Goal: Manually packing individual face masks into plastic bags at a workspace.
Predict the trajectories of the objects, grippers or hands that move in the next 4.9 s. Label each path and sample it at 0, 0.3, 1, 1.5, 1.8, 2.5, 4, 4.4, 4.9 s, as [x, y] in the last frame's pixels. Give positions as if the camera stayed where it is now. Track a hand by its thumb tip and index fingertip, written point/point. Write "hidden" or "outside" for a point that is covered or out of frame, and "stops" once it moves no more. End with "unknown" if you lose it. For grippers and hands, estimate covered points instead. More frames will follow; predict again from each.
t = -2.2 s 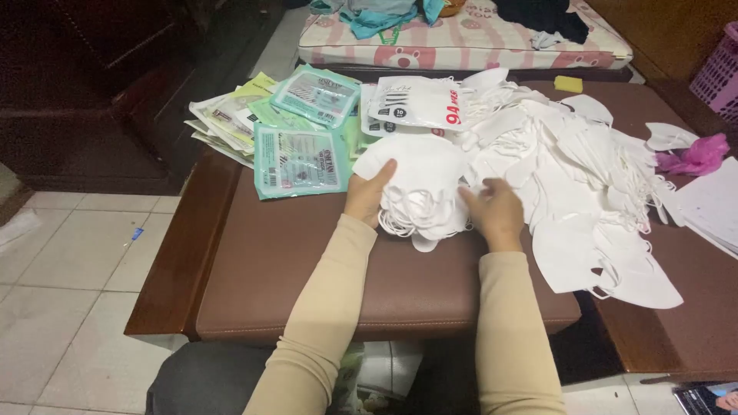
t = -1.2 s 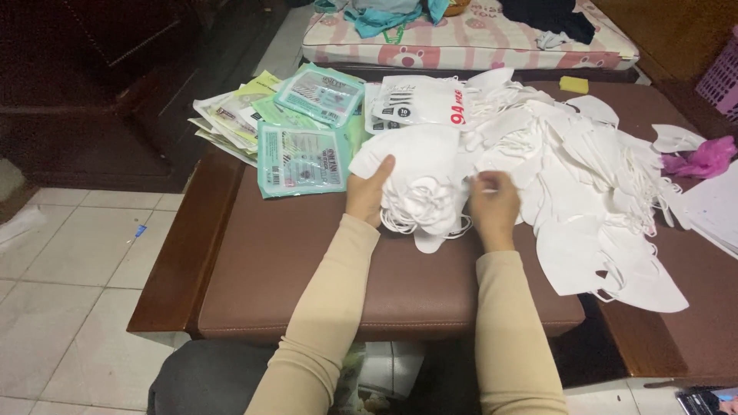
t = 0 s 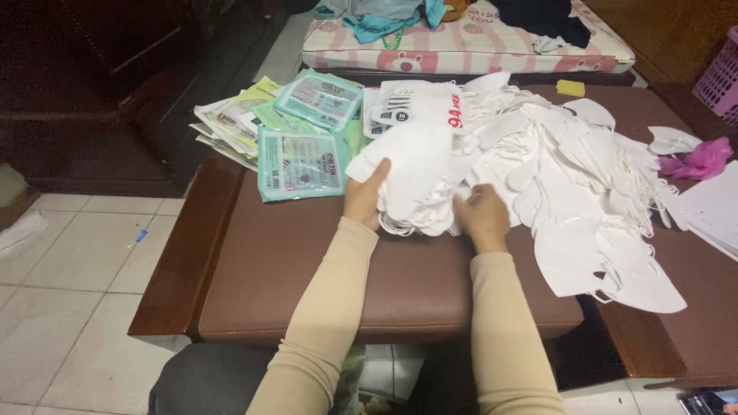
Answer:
stack of white face masks: [409, 173] [399, 169] [422, 182] [413, 178] [401, 168] [404, 174] [441, 182] [446, 181] [387, 151]
left hand: [394, 155]/[380, 152] [383, 154]/[370, 147] [408, 166]/[393, 163] [398, 163]/[384, 158] [384, 150]/[373, 145] [388, 153]/[380, 147] [422, 158]/[424, 169] [428, 155]/[422, 159] [372, 141]/[366, 140]
right hand: [455, 197]/[474, 191] [455, 204]/[466, 200] [479, 164]/[487, 165] [490, 158]/[479, 166] [452, 176]/[482, 168] [466, 211]/[499, 198] [516, 174]/[512, 172] [486, 181]/[492, 179] [482, 193]/[501, 191]

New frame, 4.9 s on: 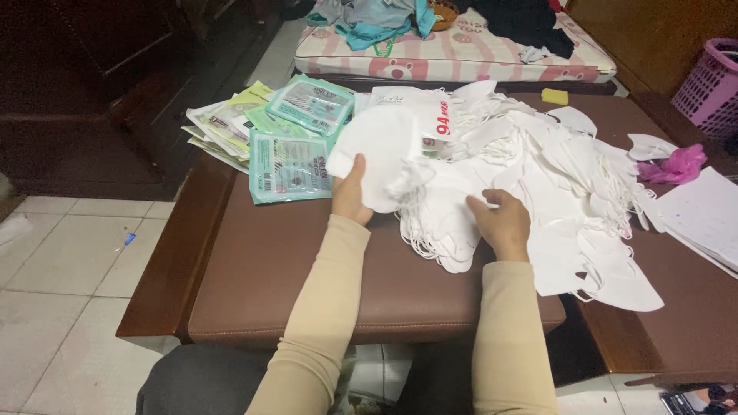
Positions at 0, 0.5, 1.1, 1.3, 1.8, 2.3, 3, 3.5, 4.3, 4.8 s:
stack of white face masks: [378, 156] [396, 168] [428, 182] [428, 184] [418, 183] [393, 175] [347, 226] [346, 236] [339, 223] [333, 215]
left hand: [364, 145]/[358, 145] [390, 156]/[366, 142] [407, 165]/[399, 157] [414, 175]/[401, 159] [402, 163]/[392, 157] [384, 166]/[377, 158] [339, 253]/[326, 222] [342, 259]/[332, 224] [343, 238]/[332, 208] [323, 198]/[334, 199]
right hand: [470, 197]/[489, 195] [506, 187]/[513, 187] [482, 169]/[487, 168] [476, 173]/[480, 170] [464, 172]/[472, 170] [450, 198]/[492, 145] [345, 242]/[348, 220] [341, 252]/[346, 234] [360, 242]/[372, 205] [370, 231]/[374, 194]

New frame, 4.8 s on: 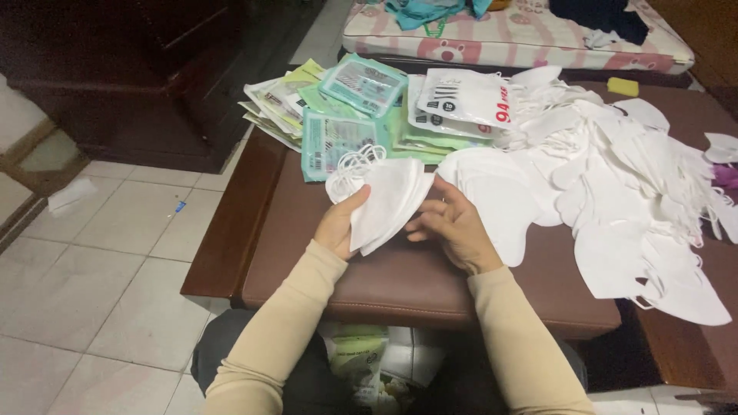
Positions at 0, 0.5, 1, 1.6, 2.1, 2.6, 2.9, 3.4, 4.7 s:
right hand: [422, 217]/[427, 180] [428, 207]/[426, 186] [432, 209]/[438, 177] [428, 205]/[445, 181] [423, 210]/[427, 197] [434, 206]/[426, 200] [431, 205]/[429, 197] [430, 206]/[431, 195] [426, 207]/[437, 182]

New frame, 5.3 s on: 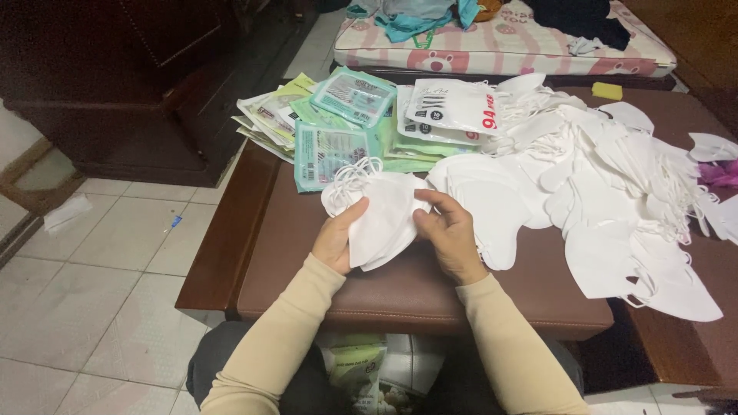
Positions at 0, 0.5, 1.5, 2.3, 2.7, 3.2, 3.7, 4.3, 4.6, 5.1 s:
stack of white face masks: [378, 213] [379, 213] [375, 215] [388, 204] [459, 169] [462, 171] [434, 181] [375, 235] [389, 232] [379, 226]
teal plastic mask bag: [336, 156] [336, 156] [336, 156] [336, 156] [339, 159] [333, 194] [340, 239] [313, 237] [313, 225] [313, 213]
left hand: [376, 193]/[378, 197] [375, 194]/[378, 195] [375, 218]/[367, 199] [384, 238]/[379, 219] [327, 179]/[309, 176] [276, 182]/[265, 176] [364, 268]/[362, 253] [364, 239]/[354, 235] [350, 219]/[348, 210] [349, 212]/[349, 197]
right hand: [418, 212]/[419, 198] [410, 215]/[423, 185] [389, 249]/[410, 182] [383, 226]/[394, 208] [454, 189]/[468, 179] [458, 190]/[471, 178] [439, 202]/[443, 180] [388, 247]/[387, 232] [407, 241]/[407, 227] [385, 233]/[389, 227]

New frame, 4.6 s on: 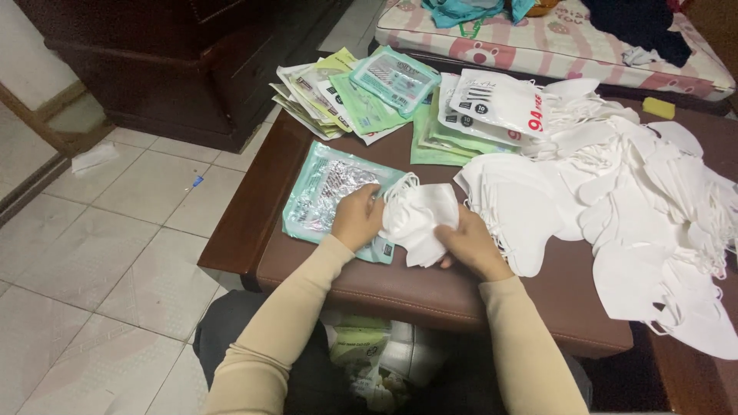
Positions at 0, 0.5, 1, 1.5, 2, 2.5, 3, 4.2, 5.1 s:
stack of white face masks: [417, 219] [412, 210] [387, 214] [378, 210] [371, 247] [398, 231] [414, 228] [389, 195] [527, 99]
teal plastic mask bag: [343, 201] [347, 188] [366, 210] [375, 205] [373, 249] [401, 226] [416, 223] [387, 194] [528, 104]
left hand: [380, 200]/[379, 191] [382, 192]/[384, 177] [403, 216]/[407, 200] [428, 243]/[431, 219] [429, 237]/[430, 214] [372, 179]/[372, 184] [378, 179]/[369, 176] [364, 158]/[363, 161] [399, 159]/[400, 153]
right hand: [435, 230]/[436, 217] [416, 219]/[419, 214] [397, 237]/[402, 237] [395, 254]/[393, 247] [395, 261]/[395, 251] [449, 200]/[470, 171] [448, 190]/[448, 186] [425, 212]/[426, 204] [546, 119]/[583, 133]

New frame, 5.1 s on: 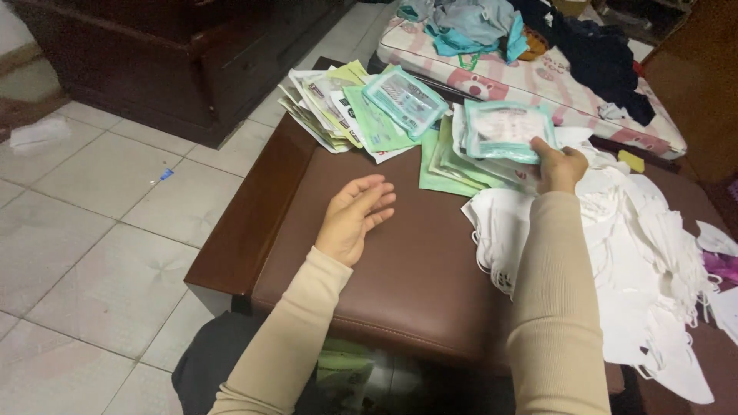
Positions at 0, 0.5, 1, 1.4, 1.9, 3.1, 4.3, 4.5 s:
stack of white face masks: [507, 127] [490, 108] stops
teal plastic mask bag: [509, 130] [490, 112] stops
small stack of white face masks: hidden [501, 229] [501, 229] [510, 235] [485, 222] [452, 202] stops
left hand: [380, 186]/[381, 179] [389, 187]/[392, 180] [461, 172]/[466, 168] [440, 178]/[447, 175] [472, 205]/[464, 161] [431, 188]/[439, 170] [428, 186]/[433, 167] [435, 172]/[434, 166]
right hand: [528, 135]/[564, 148] [537, 212]/[553, 202] [505, 237]/[529, 224] [545, 217]/[549, 210] [514, 201]/[508, 199] [590, 207]/[592, 203] [557, 209]/[559, 205] [570, 201]/[569, 197]

